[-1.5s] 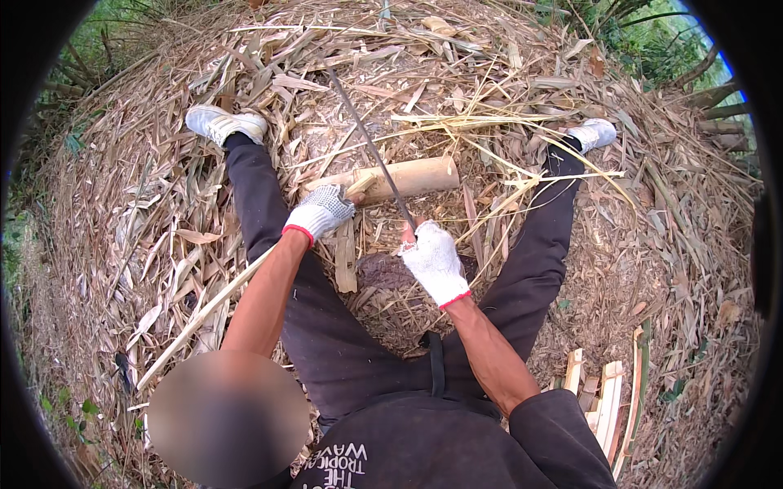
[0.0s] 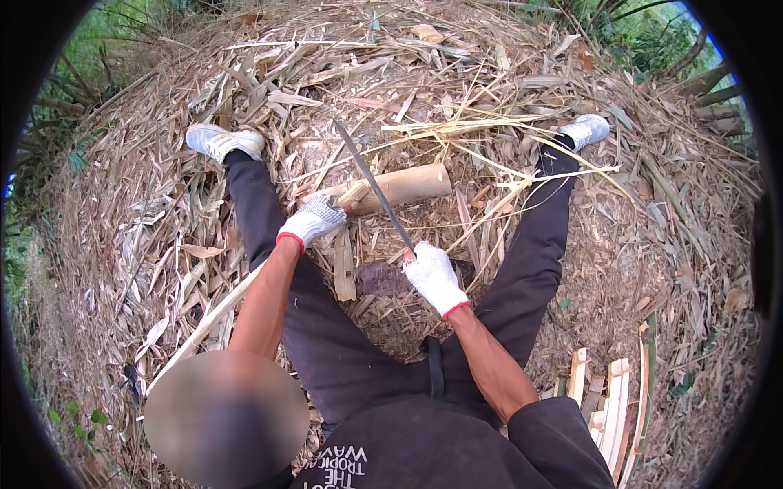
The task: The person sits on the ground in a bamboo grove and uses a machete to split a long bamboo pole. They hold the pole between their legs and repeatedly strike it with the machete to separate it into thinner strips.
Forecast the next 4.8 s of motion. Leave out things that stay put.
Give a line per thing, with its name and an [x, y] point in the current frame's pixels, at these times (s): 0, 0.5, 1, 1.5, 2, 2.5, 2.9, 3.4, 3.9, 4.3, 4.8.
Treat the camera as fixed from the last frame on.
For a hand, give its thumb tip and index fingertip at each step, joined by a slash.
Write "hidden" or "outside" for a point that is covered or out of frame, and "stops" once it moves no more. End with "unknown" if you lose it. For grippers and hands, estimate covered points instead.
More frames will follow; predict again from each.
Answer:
machete with wooden handle: [384, 205] [383, 209] [375, 182] [374, 199] [378, 206] [376, 199] [374, 201] [370, 185] [376, 210] [380, 215] [372, 195]
long split bamboo slat: [254, 276] [251, 274] [243, 269] [245, 266] [244, 266] [246, 265] [246, 265] [246, 263] [246, 264] [253, 273] [250, 275]
left hand: [355, 207]/[341, 208] [344, 201]/[316, 206] [338, 204]/[332, 196] [338, 202]/[334, 193] [337, 206]/[335, 193] [336, 209]/[334, 194] [336, 208]/[336, 192] [337, 206]/[329, 199] [336, 207]/[333, 195] [341, 218]/[317, 206] [337, 222]/[324, 207]
right hand: [407, 253]/[416, 259] [407, 257]/[415, 262] [406, 243]/[415, 249] [403, 251]/[411, 255] [404, 249]/[412, 254] [401, 250]/[410, 257] [398, 250]/[407, 257] [395, 243]/[399, 250] [397, 256]/[403, 261] [405, 264]/[412, 270] [400, 247]/[411, 254]

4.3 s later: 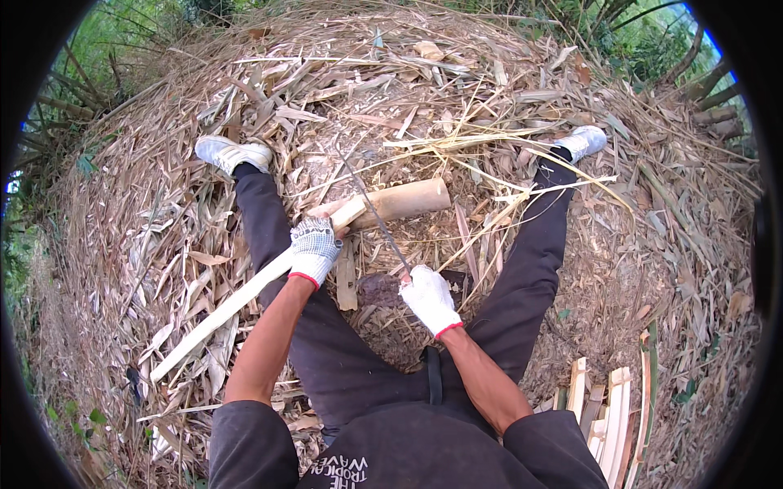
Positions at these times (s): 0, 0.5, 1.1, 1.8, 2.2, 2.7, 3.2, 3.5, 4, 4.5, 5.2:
machete with wooden handle: [383, 229] [374, 209] [380, 220] [377, 213] [375, 202] [382, 210] [376, 228] [375, 226] [375, 223] [381, 217] [396, 243]
long split bamboo slat: [259, 281] [256, 284] [255, 283] [257, 279] [257, 279] [255, 272] [251, 269] [250, 269] [249, 268] [250, 269] [257, 275]
right hand: [406, 275]/[413, 282] [401, 259]/[412, 266] [409, 263]/[419, 267] [405, 262]/[414, 266] [404, 260]/[413, 265] [399, 261]/[409, 270] [390, 269]/[398, 278] [392, 271]/[396, 279] [392, 271]/[399, 278] [392, 272]/[399, 279] [405, 267]/[399, 274]

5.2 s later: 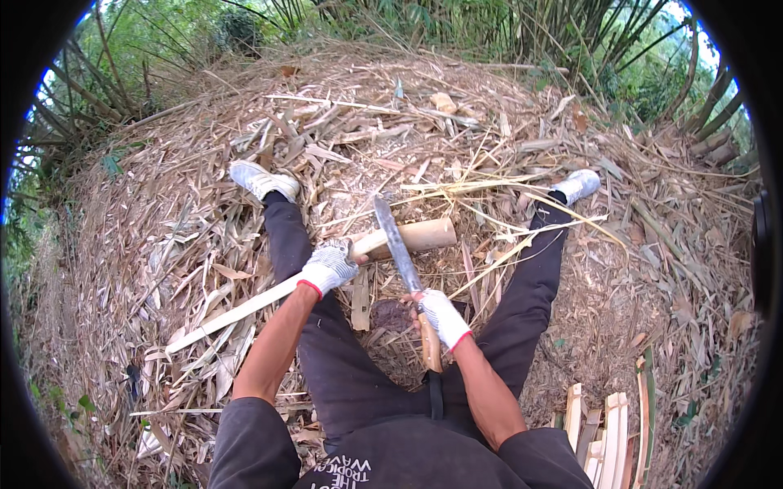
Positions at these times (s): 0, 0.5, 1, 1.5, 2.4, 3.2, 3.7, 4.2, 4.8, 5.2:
machete with wooden handle: [407, 271] [457, 307] [432, 333] [450, 354] [457, 308] [462, 293] [464, 306] [473, 320] [432, 267] [396, 239]
long split bamboo slat: [279, 291] [277, 341] [289, 374] [319, 364] [226, 372] [248, 395] [245, 368] [241, 362] [270, 326] [278, 294]
left hand: [365, 259]/[348, 250] [375, 332]/[354, 312] [393, 378]/[374, 350] [241, 329]/[255, 319] [243, 352]/[237, 363] [357, 375]/[348, 350] [355, 317]/[343, 319] [358, 301]/[347, 301] [376, 260]/[363, 261] [367, 254]/[358, 249]
right hand: [414, 294]/[408, 301] [473, 325]/[472, 327] [446, 368]/[443, 358] [548, 402]/[538, 387] [480, 339]/[485, 334] [491, 326]/[493, 313] [477, 329]/[482, 319] [484, 324]/[479, 309] [436, 304]/[447, 317] [413, 283]/[422, 294]

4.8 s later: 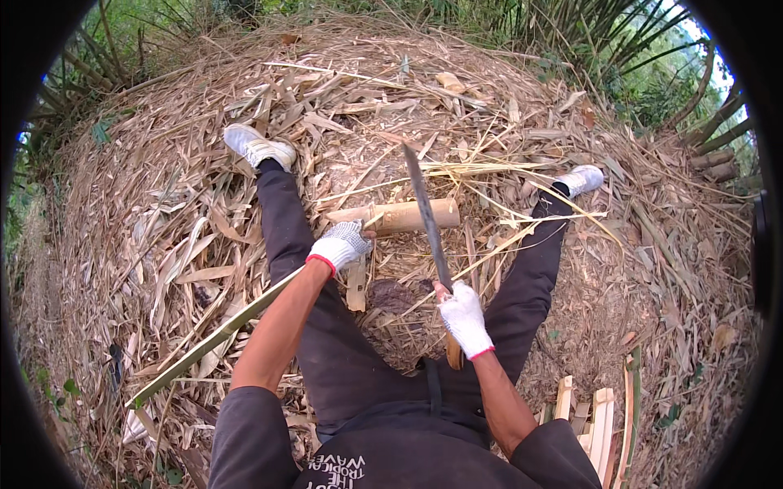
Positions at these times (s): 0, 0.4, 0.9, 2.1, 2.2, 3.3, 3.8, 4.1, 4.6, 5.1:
machete with wooden handle: [437, 248] [399, 217] [390, 203] [389, 199] [386, 188] [403, 242] [391, 218] [391, 189] [388, 193] [394, 218]
long split bamboo slat: [259, 304] [269, 269] [270, 271] stops
left hand: [374, 237]/[360, 237] [365, 230]/[355, 225] stops
right hand: [437, 286]/[446, 300] [414, 263]/[421, 275] [409, 257]/[414, 264] [408, 257]/[417, 264] [406, 253]/[414, 260] [414, 275]/[421, 283] [411, 270]/[420, 280] [406, 257]/[413, 267] [403, 259]/[411, 269] [408, 264]/[415, 271]

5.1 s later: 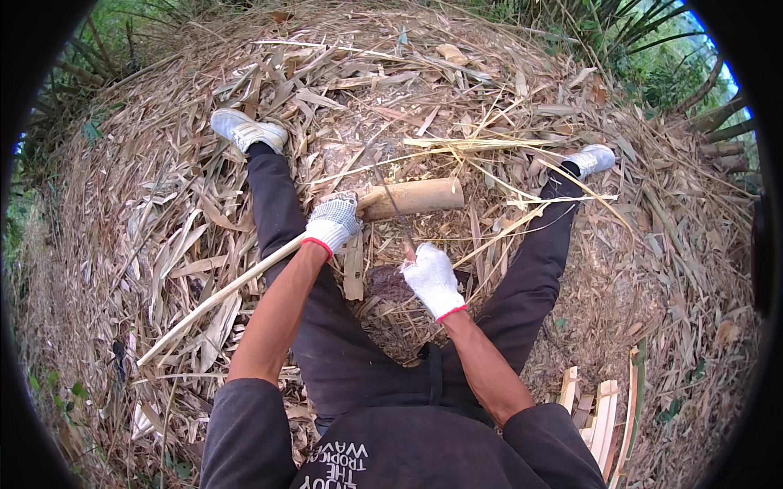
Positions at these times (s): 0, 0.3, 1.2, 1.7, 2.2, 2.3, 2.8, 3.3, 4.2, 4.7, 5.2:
machete with wooden handle: [391, 202] [387, 177] [389, 183] [390, 172] [390, 198] [396, 229] [388, 212] [386, 192] [383, 180] [390, 190] [395, 230]
right hand: [408, 250]/[415, 257] [405, 245]/[414, 252] [403, 246]/[414, 261] [402, 246]/[410, 256] [402, 253]/[410, 261] [406, 263]/[413, 267] [405, 259]/[412, 265] [403, 252]/[410, 259] [400, 247]/[407, 256] [400, 251]/[409, 262] [404, 267]/[410, 271]

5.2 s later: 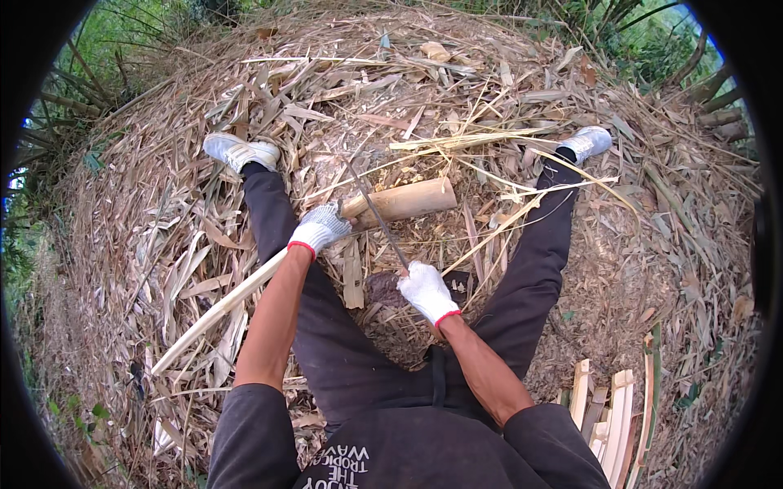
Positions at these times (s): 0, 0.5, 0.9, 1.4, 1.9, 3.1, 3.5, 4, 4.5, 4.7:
machete with wooden handle: [389, 236] [392, 247] [396, 245] [385, 230] [377, 200] [427, 264] [435, 288] [444, 294] [444, 294] [437, 290]
long split bamboo slat: [259, 278] [257, 280] [257, 280] [256, 271] [255, 273] [264, 292] [319, 338] [368, 318] [401, 351] [405, 360]
left hand: [354, 222]/[339, 214] [353, 222]/[338, 214] [355, 224]/[334, 211] [341, 224]/[324, 223] [345, 224]/[331, 223] [355, 256]/[346, 237] [439, 328]/[440, 272] [306, 337]/[288, 297] [374, 394]/[351, 352] [376, 414]/[367, 393]
right hand: [401, 272]/[409, 276] [401, 274]/[407, 278] [403, 273]/[409, 275] [400, 271]/[408, 277] [394, 253]/[404, 259] [434, 283]/[427, 298] [465, 324]/[461, 292] [589, 296]/[569, 265] [535, 257]/[526, 245] [439, 295]/[440, 290]

